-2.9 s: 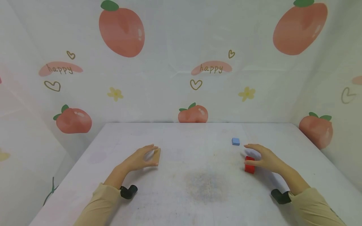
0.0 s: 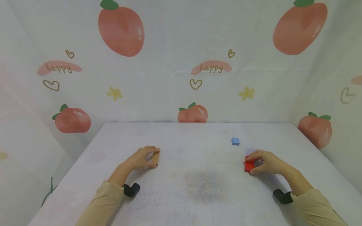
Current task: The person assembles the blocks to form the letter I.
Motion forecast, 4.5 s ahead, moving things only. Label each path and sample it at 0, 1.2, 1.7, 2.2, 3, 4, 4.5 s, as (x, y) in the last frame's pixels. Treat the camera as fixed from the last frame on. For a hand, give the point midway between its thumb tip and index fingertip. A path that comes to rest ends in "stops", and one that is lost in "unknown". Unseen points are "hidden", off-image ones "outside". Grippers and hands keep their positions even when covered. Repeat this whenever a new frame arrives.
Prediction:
tan wooden block: (156, 158) (158, 158) (161, 157) (165, 158) (169, 159) (176, 159) (178, 160)
left hand: (156, 159) (159, 158) (162, 158) (165, 160) (170, 162) (177, 162) (179, 162)

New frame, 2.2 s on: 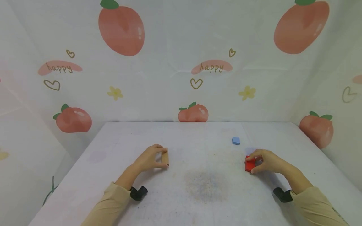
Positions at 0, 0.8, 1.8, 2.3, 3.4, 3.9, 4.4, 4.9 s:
tan wooden block: (165, 158) (170, 159) (176, 159) (178, 159) (185, 160) (188, 160) (191, 160) (195, 160)
left hand: (165, 159) (170, 161) (177, 161) (179, 162) (187, 163) (189, 163) (193, 163) (196, 162)

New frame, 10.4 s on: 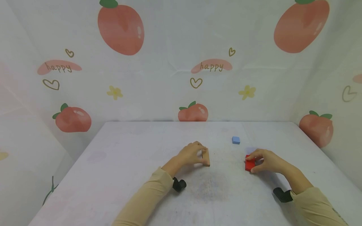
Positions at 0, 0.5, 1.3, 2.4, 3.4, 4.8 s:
red block: (249, 163) (250, 163) (250, 163) (250, 163) (250, 163) (240, 162)

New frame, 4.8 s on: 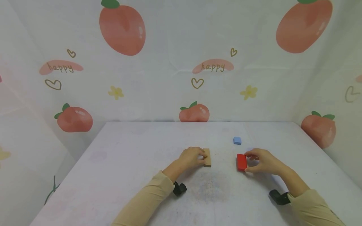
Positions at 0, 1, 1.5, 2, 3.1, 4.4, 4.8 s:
red block: (242, 163) (236, 163) (234, 165) (231, 166) (228, 168) stops
right hand: (244, 165) (239, 166) (236, 167) (234, 168) (231, 169) stops

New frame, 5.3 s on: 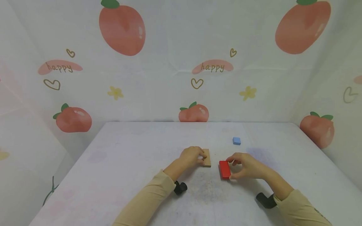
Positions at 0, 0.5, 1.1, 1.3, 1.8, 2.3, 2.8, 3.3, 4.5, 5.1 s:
red block: (225, 170) (224, 171) (222, 172) (221, 172) (219, 174) (217, 175) (215, 176) (213, 176) (209, 177) (209, 176)
right hand: (227, 171) (226, 172) (225, 174) (224, 174) (222, 176) (220, 176) (218, 177) (216, 178) (212, 178) (211, 177)

